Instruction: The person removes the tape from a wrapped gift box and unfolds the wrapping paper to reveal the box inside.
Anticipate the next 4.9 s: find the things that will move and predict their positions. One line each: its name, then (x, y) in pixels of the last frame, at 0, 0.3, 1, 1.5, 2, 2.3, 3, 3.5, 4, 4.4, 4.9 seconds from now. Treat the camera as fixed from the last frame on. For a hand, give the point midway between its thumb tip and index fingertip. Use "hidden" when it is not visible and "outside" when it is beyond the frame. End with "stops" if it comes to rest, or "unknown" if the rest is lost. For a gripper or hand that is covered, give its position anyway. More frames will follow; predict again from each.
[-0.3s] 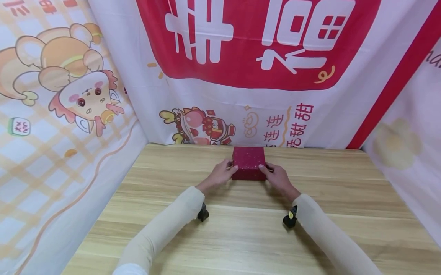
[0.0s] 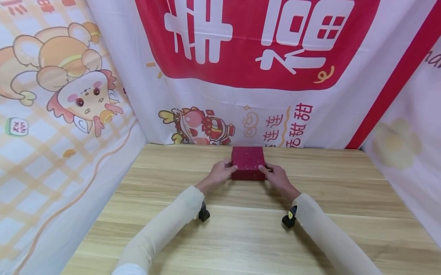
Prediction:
left hand: (233, 162) (233, 163) (231, 165) (231, 167) (231, 168) (230, 169) (229, 165) (229, 168) (230, 162) (228, 156) (228, 154)
right hand: (258, 163) (258, 163) (259, 166) (258, 168) (258, 171) (258, 172) (259, 169) (260, 172) (261, 166) (262, 161) (262, 158)

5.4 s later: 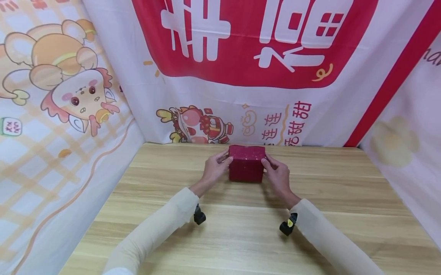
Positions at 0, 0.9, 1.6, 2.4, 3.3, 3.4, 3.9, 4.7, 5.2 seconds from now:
gift box wrapped in dark red speckled paper: (247, 163) (247, 163) (247, 163) (245, 168) (244, 173) stops
left hand: (227, 152) (228, 157) (227, 159) (225, 164) (227, 170) stops
right hand: (261, 155) (261, 159) (261, 162) (257, 172) (259, 174) (260, 172) (257, 168) stops

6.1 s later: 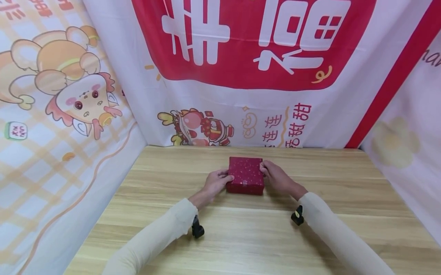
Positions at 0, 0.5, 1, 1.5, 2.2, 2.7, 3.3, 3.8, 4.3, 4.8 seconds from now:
right hand: (258, 170) (259, 169) (259, 170) (259, 170) (263, 171) (266, 170) (268, 167) (264, 170) (261, 176) (257, 174)

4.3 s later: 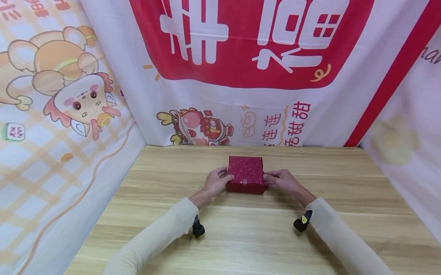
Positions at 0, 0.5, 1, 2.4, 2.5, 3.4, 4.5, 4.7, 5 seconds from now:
gift box wrapped in dark red speckled paper: (245, 175) (246, 175) (244, 181) (248, 185) stops

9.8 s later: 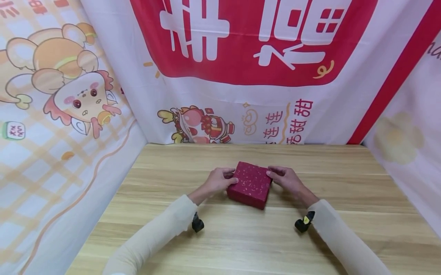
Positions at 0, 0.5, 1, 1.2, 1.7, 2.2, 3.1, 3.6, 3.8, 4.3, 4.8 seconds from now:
right hand: (264, 169) (264, 169) (265, 167) (266, 167) (264, 167) (266, 170) (265, 178) stops

